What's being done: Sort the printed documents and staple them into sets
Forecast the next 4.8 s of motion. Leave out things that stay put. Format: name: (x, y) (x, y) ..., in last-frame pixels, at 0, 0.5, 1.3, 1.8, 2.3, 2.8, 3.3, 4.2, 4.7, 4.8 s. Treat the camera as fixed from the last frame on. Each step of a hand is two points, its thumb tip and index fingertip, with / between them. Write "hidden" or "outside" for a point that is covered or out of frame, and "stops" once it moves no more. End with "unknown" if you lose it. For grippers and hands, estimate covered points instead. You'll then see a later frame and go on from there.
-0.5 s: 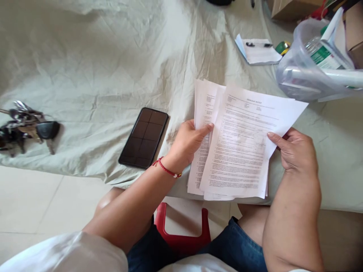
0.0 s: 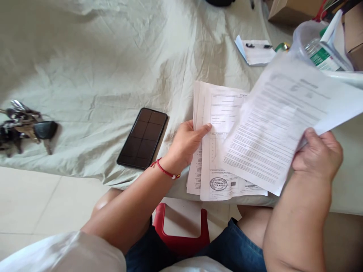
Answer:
stack of printed documents: (250, 136) (244, 142) (239, 146) (251, 133) (249, 137) (239, 145) (238, 142) (232, 141) (247, 141) (248, 141)
right hand: (300, 128)/(309, 121) (293, 125)/(294, 122) (260, 136)/(264, 129) (290, 129)/(301, 120) (285, 129)/(296, 119) (256, 136)/(261, 129) (259, 132)/(263, 126) (299, 129)/(295, 125) unknown

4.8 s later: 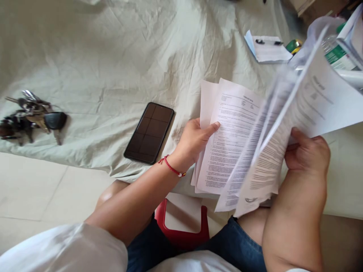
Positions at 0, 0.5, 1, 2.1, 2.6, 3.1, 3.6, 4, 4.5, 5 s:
stack of printed documents: (255, 140) (248, 140) (253, 142) (259, 134) (256, 132) (253, 130) (251, 133) (246, 134) (244, 146) (234, 139)
left hand: (230, 119)/(222, 123) (231, 121)/(221, 124) (225, 111)/(216, 126) unknown
right hand: (286, 128)/(294, 124) (264, 130)/(271, 122) (270, 130)/(280, 123) (278, 126)/(288, 119) (283, 128)/(294, 123) (280, 128)/(291, 119) (274, 130)/(285, 120) (275, 126)/(282, 120) (272, 129)/(272, 128) (264, 127)/(263, 124)

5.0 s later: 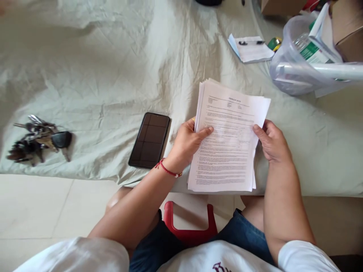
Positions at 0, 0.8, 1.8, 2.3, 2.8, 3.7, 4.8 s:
stack of printed documents: (227, 138) (274, 96) (275, 93) (243, 135) (246, 167) (247, 181) (247, 179)
left hand: (221, 126)/(214, 123) (228, 146)/(221, 128) (237, 145)/(232, 129) (219, 116)/(218, 123) (231, 138)/(228, 148) (215, 148)/(217, 150) (212, 137)/(216, 129)
right hand: (252, 124)/(252, 120) (267, 142)/(270, 121) unknown

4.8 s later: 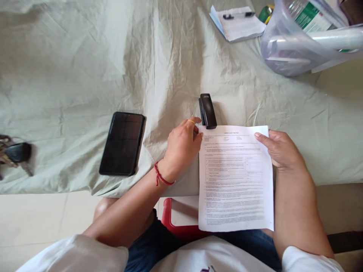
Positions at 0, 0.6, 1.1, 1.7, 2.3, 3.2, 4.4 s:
stack of printed documents: (235, 177) (235, 175) (235, 176) (235, 175) (235, 171) (216, 125) (226, 126)
left hand: (196, 134)/(201, 123) (199, 128)/(216, 121) (201, 134)/(216, 126) (199, 137)/(217, 127) (195, 107)/(202, 114) (203, 122)/(201, 130) (194, 109)/(196, 120)
right hand: (251, 132)/(250, 136) (249, 131)/(249, 136) (248, 131)/(249, 137) (248, 133)/(247, 138) (260, 132)/(255, 133) (245, 123)/(250, 119) (255, 118)/(257, 122)

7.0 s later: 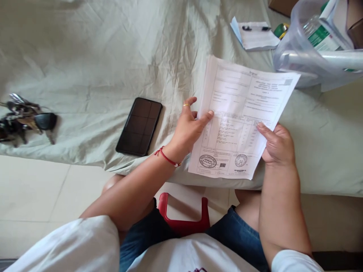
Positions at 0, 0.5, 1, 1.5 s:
stack of printed documents: (238, 121) (243, 92) (273, 109) (239, 87)
left hand: (217, 109)/(205, 100) (225, 106)/(218, 110) (226, 136)/(219, 130) (213, 117)/(211, 120)
right hand: (255, 121)/(254, 119) (251, 126)/(251, 118) (267, 126)/(279, 106) (256, 119)/(262, 118)

